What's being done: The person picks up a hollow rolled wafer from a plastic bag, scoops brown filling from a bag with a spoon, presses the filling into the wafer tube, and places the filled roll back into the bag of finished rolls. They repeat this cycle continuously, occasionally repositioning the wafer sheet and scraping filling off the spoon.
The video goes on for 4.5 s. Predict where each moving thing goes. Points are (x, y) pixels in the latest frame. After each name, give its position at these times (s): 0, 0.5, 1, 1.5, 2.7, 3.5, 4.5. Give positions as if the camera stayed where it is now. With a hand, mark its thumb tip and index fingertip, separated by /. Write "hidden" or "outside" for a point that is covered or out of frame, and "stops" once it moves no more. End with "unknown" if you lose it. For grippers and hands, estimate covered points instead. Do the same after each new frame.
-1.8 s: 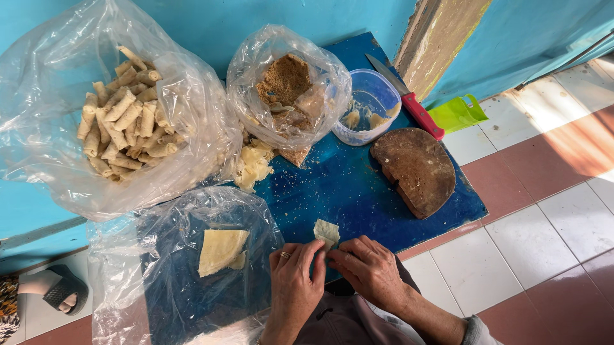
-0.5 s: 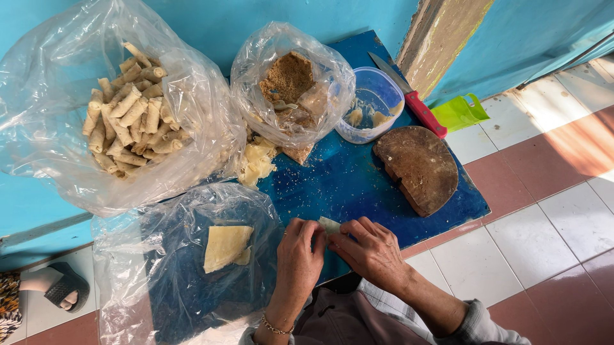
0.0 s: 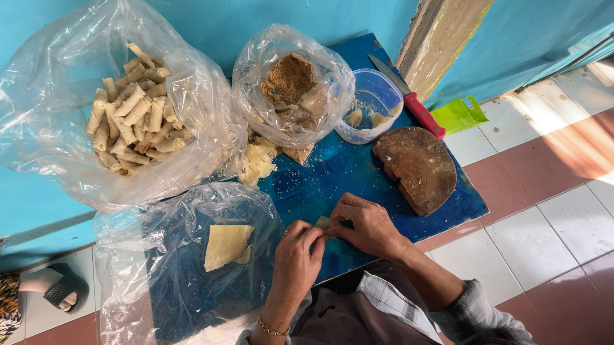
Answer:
right hand: (330, 232)/(334, 223) (341, 234)/(341, 223) (342, 239)/(344, 226) (343, 236)/(343, 221) (343, 234)/(343, 224) (347, 245)/(345, 232) (331, 233)/(330, 229)

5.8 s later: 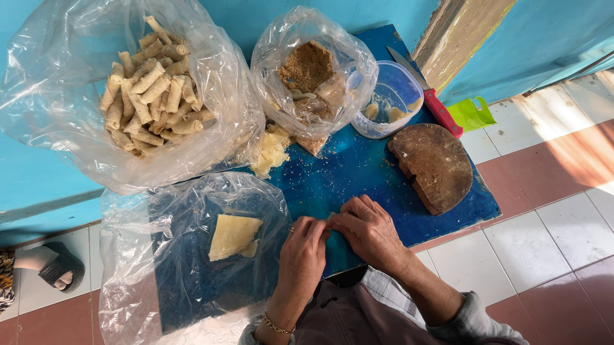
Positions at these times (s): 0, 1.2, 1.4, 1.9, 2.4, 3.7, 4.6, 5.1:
thin pale pastry wrapper: (329, 222) (326, 225) (319, 236) hidden hidden hidden hidden hidden
thin pale pastry wrapper: hidden hidden hidden (242, 223) (241, 236) (329, 209) (340, 209) (340, 208)
left hand: (326, 232)/(325, 222) (320, 226)/(317, 227) (313, 235)/(312, 239) (243, 245)/(235, 233) (236, 231)/(233, 226) (309, 226)/(313, 216) (327, 234)/(331, 220) (324, 234)/(331, 220)
right hand: (335, 228)/(332, 218) (332, 231)/(329, 216) (327, 242)/(322, 228) (209, 122)/(170, 115) (238, 242)/(220, 222) (351, 223)/(335, 214) (409, 133)/(403, 121) (394, 126)/(384, 121)

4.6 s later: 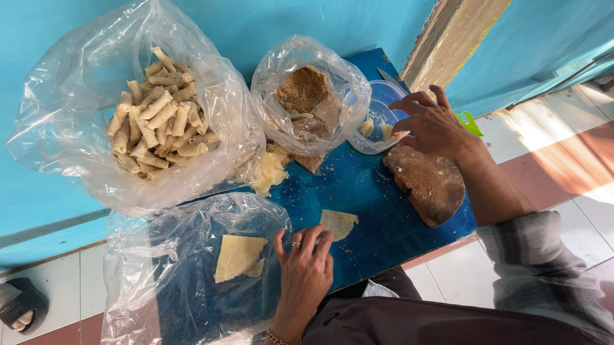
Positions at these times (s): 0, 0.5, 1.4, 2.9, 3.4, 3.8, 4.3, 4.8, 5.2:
small translucent plastic spoon: (302, 116) (302, 116) (302, 116) (302, 116) (302, 116) (314, 114) (303, 127) (299, 113) (296, 103)
right hand: (400, 149)/(394, 137) (385, 142)/(376, 138) (352, 227)/(327, 214) (297, 98)/(299, 100) (391, 78)/(390, 69) (336, 110)/(323, 103) (329, 133)/(310, 135) (303, 105)/(303, 100) (300, 110)/(301, 111)

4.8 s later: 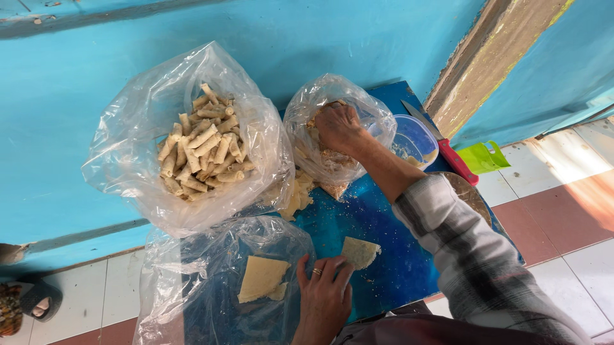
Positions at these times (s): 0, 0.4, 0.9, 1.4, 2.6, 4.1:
small translucent plastic spoon: (324, 140) (322, 130) (338, 130) hidden (358, 210) (360, 241)
left hand: (345, 281)/(350, 267) (348, 280)/(352, 267) (345, 276)/(351, 265) (348, 274)/(352, 263) (338, 271)/(342, 259) (342, 276)/(345, 258)
right hand: (328, 131)/(327, 127) (325, 135)/(325, 136) (346, 125)/(349, 126) (337, 126)/(338, 122) (372, 205)/(368, 202) (375, 234)/(370, 228)

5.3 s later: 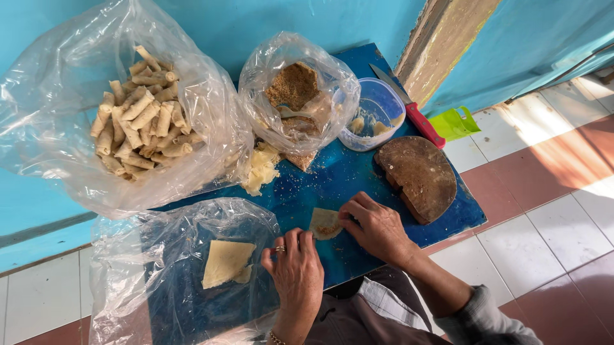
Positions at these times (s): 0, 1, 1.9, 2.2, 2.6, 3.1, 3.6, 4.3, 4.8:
thin pale pastry wrapper: (326, 224) (321, 223) (317, 218) (315, 217) (317, 218) (315, 215) (316, 216) (314, 213) (322, 216)
left hand: (313, 243)/(310, 235) (320, 246)/(322, 233) (317, 231)/(315, 228) (314, 228)/(312, 226) (312, 226)/(311, 222) (315, 227)/(312, 218) (314, 227)/(312, 217) (312, 228)/(309, 210) (312, 220)/(311, 219)
right hand: (342, 222)/(344, 214) (336, 246)/(329, 227) (329, 231)/(324, 223) (323, 229)/(321, 223) (322, 219)/(324, 213) (318, 220)/(322, 215) (323, 220)/(323, 214) (333, 224)/(317, 209) (322, 226)/(318, 209)

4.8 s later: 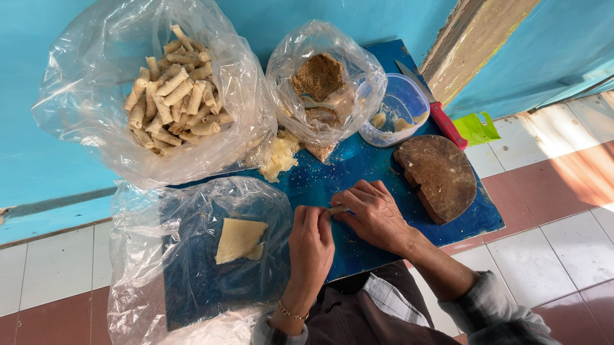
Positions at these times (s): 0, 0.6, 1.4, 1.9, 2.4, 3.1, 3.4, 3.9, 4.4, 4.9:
large clear plastic bag of rolls: (170, 94) (170, 94) (170, 94) (184, 82) (198, 86) (188, 82) (189, 78) (183, 62) (193, 78) (194, 78)
left hand: (327, 213)/(325, 211) (258, 257)/(257, 255) (151, 74)/(61, 12) (68, 10)/(40, 15) outside (102, 61)/(74, 50) (70, 27)/(56, 38) outside/(19, 20) (39, 52)/(39, 66) (170, 97)/(152, 89)
right hand: (336, 219)/(333, 202) (224, 74)/(182, 60) (249, 82)/outside outside (177, 102)/(134, 60) (262, 102)/(224, 80) (242, 6)/(243, 18) outside (207, 59)/(209, 64) (237, 47)/(223, 49)

